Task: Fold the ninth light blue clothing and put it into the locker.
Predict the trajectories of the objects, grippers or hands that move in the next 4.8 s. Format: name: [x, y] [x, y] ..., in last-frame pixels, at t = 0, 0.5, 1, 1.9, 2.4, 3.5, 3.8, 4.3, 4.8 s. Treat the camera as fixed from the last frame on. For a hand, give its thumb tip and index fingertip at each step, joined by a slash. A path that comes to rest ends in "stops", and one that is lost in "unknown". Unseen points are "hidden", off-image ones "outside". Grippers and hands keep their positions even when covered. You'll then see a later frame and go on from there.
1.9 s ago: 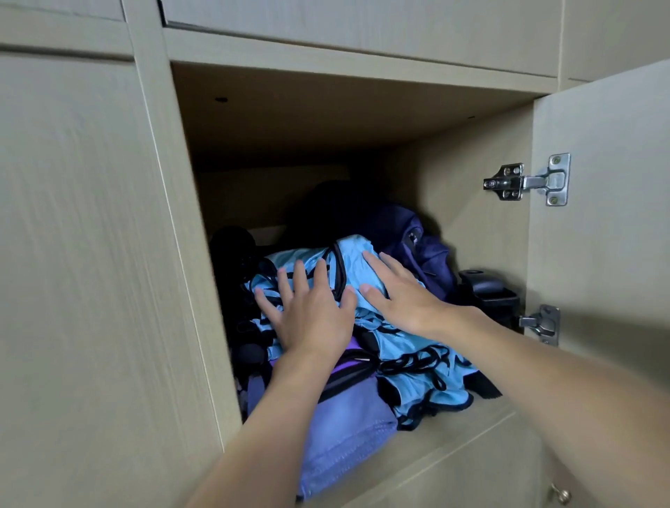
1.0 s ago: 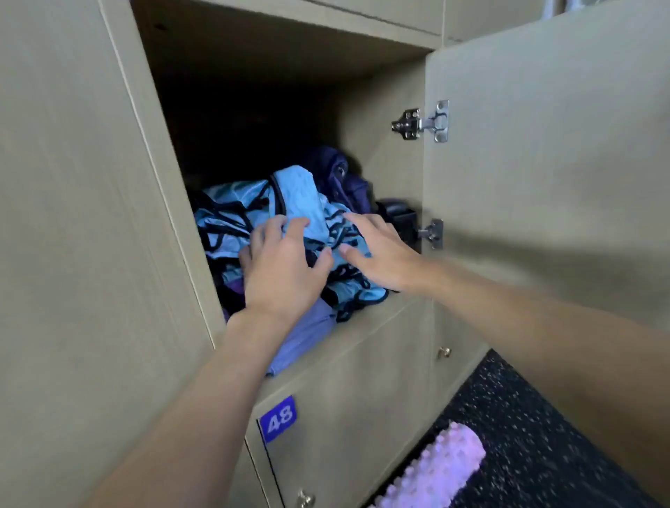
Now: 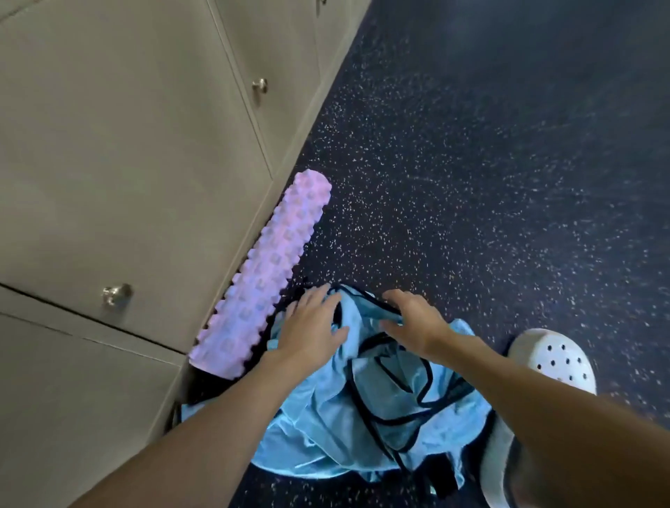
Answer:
light blue vest with black trim: [325, 388] [348, 342] hidden hidden hidden hidden hidden hidden hidden
left hand: [347, 322]/[339, 286] [378, 286]/[372, 291] [299, 32]/[292, 41] outside unknown
right hand: [380, 317]/[384, 293] [396, 282]/[394, 287] outside unknown

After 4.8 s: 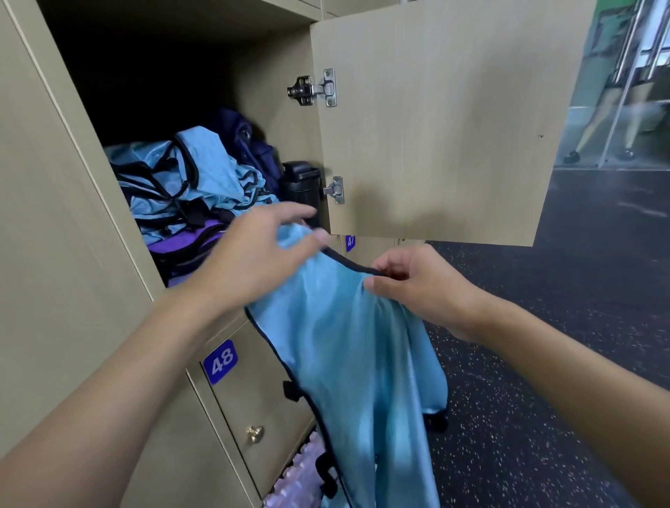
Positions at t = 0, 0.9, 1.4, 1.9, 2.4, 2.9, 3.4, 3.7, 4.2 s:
light blue vest with black trim: [361, 367] [365, 390] [347, 361] [371, 388] [377, 374] [378, 371] [396, 363] [407, 363] [436, 358]
left hand: [323, 234]/[316, 209] [380, 294]/[379, 269] [329, 254]/[327, 259] [354, 260]/[354, 278] [372, 248]/[382, 231] [375, 243]/[367, 221] [367, 238]/[364, 224] [366, 230]/[377, 233] [377, 240]/[380, 212]
right hand: [363, 280]/[367, 288] [365, 292]/[372, 297] [410, 271]/[404, 279] [416, 267]/[410, 268] [389, 275]/[382, 284] [376, 260]/[380, 280] [388, 241]/[393, 260] [403, 232]/[429, 252] [433, 220]/[455, 217]

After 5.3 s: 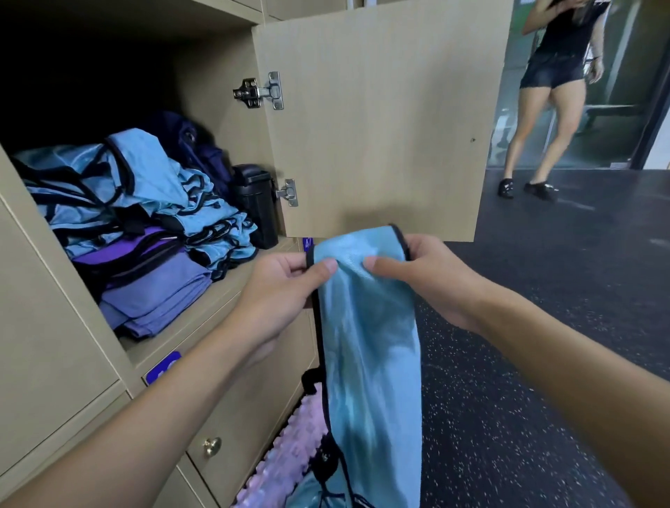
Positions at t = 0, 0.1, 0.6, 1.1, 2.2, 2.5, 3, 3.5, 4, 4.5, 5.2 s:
light blue vest with black trim: [370, 361] [362, 362] [346, 369] [356, 371] [332, 359] [344, 365] [357, 367] [324, 336] [315, 358] [335, 371] [326, 356]
left hand: [330, 263]/[342, 263] [328, 266]/[336, 260] [323, 264]/[306, 237] [349, 293]/[304, 242] [304, 261]/[293, 233] [312, 260]/[294, 228] [337, 283]/[291, 220] [282, 251]/[257, 215] [276, 261]/[260, 241] [313, 275]/[302, 248] [286, 263]/[274, 230]
right hand: [365, 264]/[359, 260] [366, 264]/[367, 254] [345, 291]/[348, 224] [336, 283]/[349, 227] [338, 291]/[355, 227] [317, 301]/[341, 224] [335, 278]/[374, 216] [374, 243]/[400, 209] [353, 292]/[374, 247] [316, 324]/[316, 302] [369, 302]/[366, 256]

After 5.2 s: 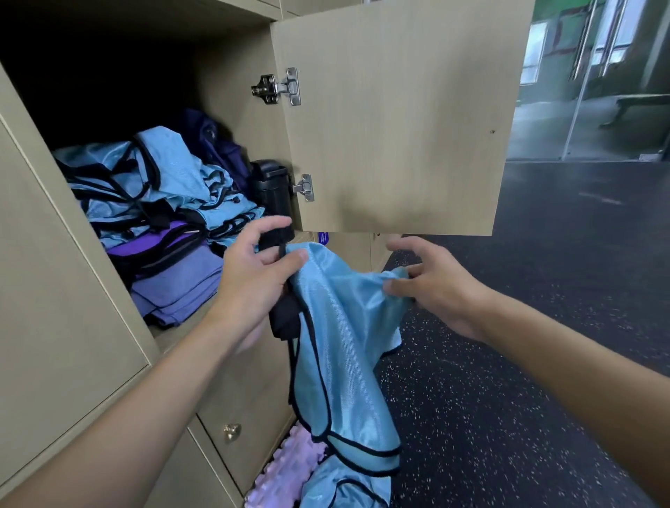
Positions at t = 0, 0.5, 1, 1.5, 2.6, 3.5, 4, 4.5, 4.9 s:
light blue vest with black trim: [343, 346] [344, 324] [359, 325] [369, 333] [349, 342] [336, 346] [365, 332] [356, 327] [360, 335]
left hand: [305, 254]/[294, 222] [299, 256]/[301, 239] [297, 266]/[295, 255] [316, 275]/[300, 287] [315, 275]/[324, 249] [324, 260]/[273, 212] [358, 319]/[348, 253] [352, 312]/[332, 267] [340, 279]/[315, 229]
right hand: [386, 294]/[383, 249] [390, 276]/[398, 245] [407, 248]/[397, 250] [402, 263]/[416, 275] [351, 280]/[355, 245] [341, 304]/[368, 222] [366, 258]/[382, 222] [358, 276]/[361, 232] [346, 301]/[361, 225]

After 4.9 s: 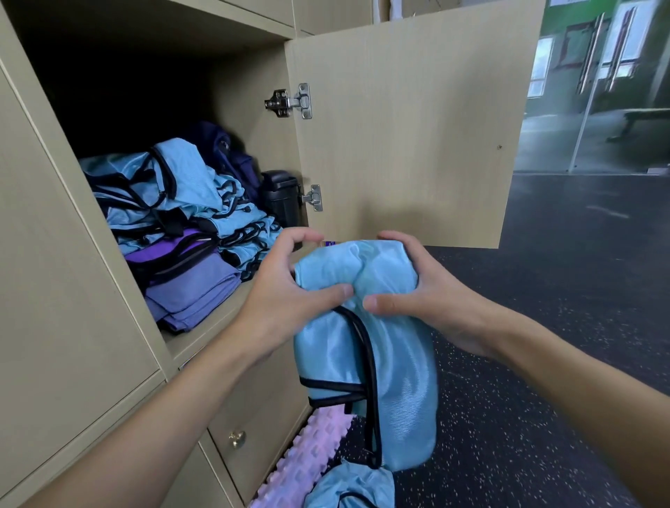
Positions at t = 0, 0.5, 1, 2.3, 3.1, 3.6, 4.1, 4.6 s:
light blue vest with black trim: [368, 346] [378, 330] [370, 320] [264, 225] [170, 154] [165, 163] [168, 148] [152, 160]
left hand: [350, 290]/[327, 240] [389, 342]/[374, 260] [365, 329]/[357, 268] [272, 225]/[253, 193] [165, 148]/[139, 129] [160, 160]/[127, 139] [170, 158]/[130, 128] [270, 281]/[259, 263]
right hand: [356, 311]/[371, 237] [366, 278]/[391, 224] [366, 313]/[362, 230] [277, 219]/[285, 178] [178, 143]/[172, 118] [173, 161]/[170, 143] [196, 156]/[197, 135] [295, 277]/[296, 268]

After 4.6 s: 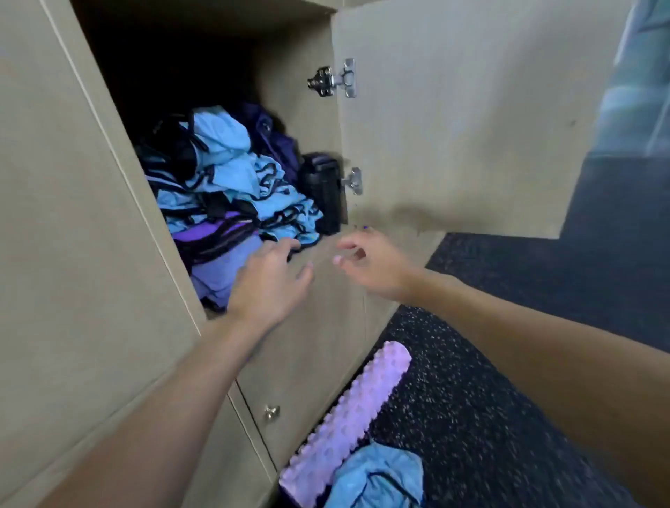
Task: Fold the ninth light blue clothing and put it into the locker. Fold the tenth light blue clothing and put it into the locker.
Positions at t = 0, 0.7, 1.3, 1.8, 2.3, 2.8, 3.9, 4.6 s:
light blue vest with black trim: hidden outside outside [443, 445] [370, 411] [399, 370] [416, 403] [420, 408]
left hand: [309, 265]/[298, 246] outside [443, 476]/[444, 476] [419, 315]/[417, 316] [398, 275]/[396, 261] [399, 292]/[402, 286] [398, 274]/[406, 272] [395, 280]/[396, 284]
right hand: [333, 262]/[335, 253] outside [481, 480]/[485, 495] [463, 312]/[467, 322] [402, 293]/[401, 294] [413, 264]/[406, 260] [413, 290]/[420, 260] [415, 280]/[406, 282]

